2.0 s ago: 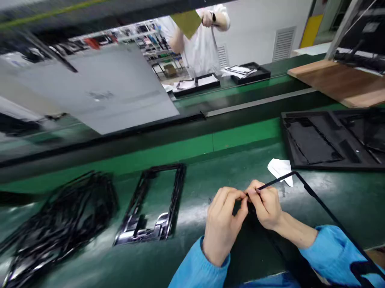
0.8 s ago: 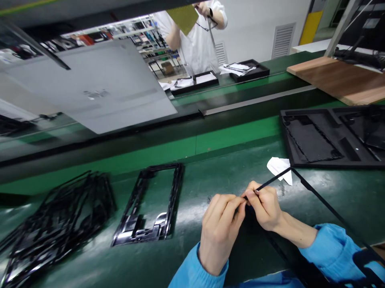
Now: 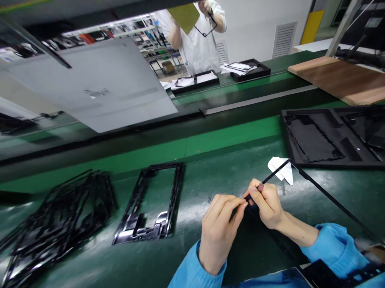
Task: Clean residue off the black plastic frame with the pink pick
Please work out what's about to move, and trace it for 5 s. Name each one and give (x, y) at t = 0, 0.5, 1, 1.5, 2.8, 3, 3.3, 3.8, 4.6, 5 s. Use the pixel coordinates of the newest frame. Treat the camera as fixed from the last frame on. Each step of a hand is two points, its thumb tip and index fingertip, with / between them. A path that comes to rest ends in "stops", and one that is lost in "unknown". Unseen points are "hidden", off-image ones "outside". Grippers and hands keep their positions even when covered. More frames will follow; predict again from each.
pink pick: (259, 187) (256, 194) (261, 190) (261, 190) (259, 189) (258, 189) (253, 194) stops
left hand: (241, 203)/(245, 204) (241, 203)/(244, 211) (234, 206)/(238, 213) (242, 206)/(247, 208) (238, 209)/(248, 206) (240, 216)/(249, 208) (237, 220)/(246, 218) stops
right hand: (250, 186)/(245, 203) (250, 194)/(248, 210) (252, 188)/(245, 205) (252, 188)/(243, 203) (249, 187)/(244, 205) (249, 188)/(245, 209) (244, 195)/(244, 215) stops

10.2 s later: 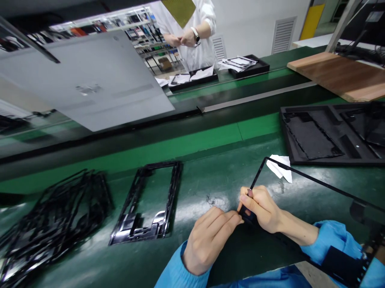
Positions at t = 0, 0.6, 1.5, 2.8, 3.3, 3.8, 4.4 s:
black plastic frame: (309, 218) (312, 224) (311, 223) (311, 236) (313, 240) stops
pink pick: (250, 193) (252, 193) (257, 190) (269, 195) (271, 199) (268, 198) (272, 198)
left hand: (234, 224)/(243, 218) (238, 210)/(242, 212) (232, 212)/(235, 221) (244, 206)/(245, 213) (245, 201)/(244, 200) (244, 207)/(251, 208) (244, 203)/(248, 203)
right hand: (239, 196)/(242, 217) (243, 194)/(246, 211) (247, 189)/(242, 208) (258, 191)/(248, 199) stops

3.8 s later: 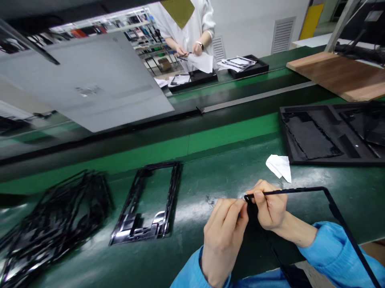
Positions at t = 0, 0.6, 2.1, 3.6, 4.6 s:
pink pick: (266, 198) (270, 198) (272, 193) (281, 206) (283, 207)
left hand: (243, 207)/(250, 208) (243, 203)/(247, 203) (239, 206)/(243, 213) (251, 203)/(257, 207) (249, 204)/(253, 206)
right hand: (258, 192)/(247, 197) (257, 191)/(247, 196) (260, 186)/(249, 192) (265, 195)/(253, 194) (267, 195)/(254, 194)

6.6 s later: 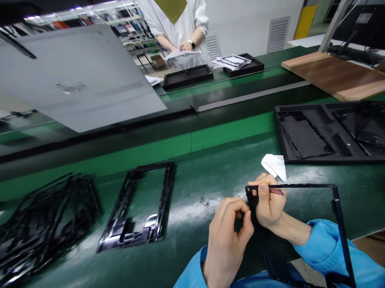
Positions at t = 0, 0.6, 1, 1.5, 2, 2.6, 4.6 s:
black plastic frame: (300, 237) (301, 237) (283, 239) (275, 245) (274, 245) (275, 244) (222, 193)
pink pick: (274, 191) (283, 191) (281, 193) (271, 213) (271, 212) (272, 212) hidden
stack of white sheets and black frames: (232, 62) (232, 62) (232, 62) (232, 62) (232, 62) (232, 62) (220, 113)
left hand: (242, 210)/(249, 215) (251, 195)/(257, 208) (244, 192)/(248, 217) (240, 199)/(240, 207) (242, 199)/(241, 209) (243, 202)/(239, 211) (197, 175)/(211, 183)
right hand: (260, 184)/(249, 186) (268, 183)/(253, 185) (264, 188)/(248, 184) (249, 195)/(234, 190) (249, 196)/(233, 191) (250, 195)/(235, 191) (216, 109)/(222, 108)

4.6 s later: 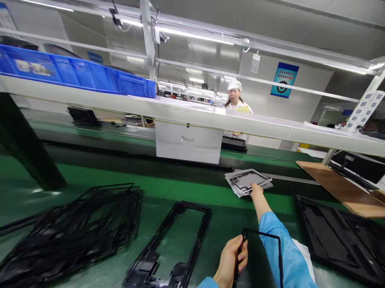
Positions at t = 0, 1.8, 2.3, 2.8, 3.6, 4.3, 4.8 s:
black plastic frame: (259, 264) hidden hidden outside outside outside outside

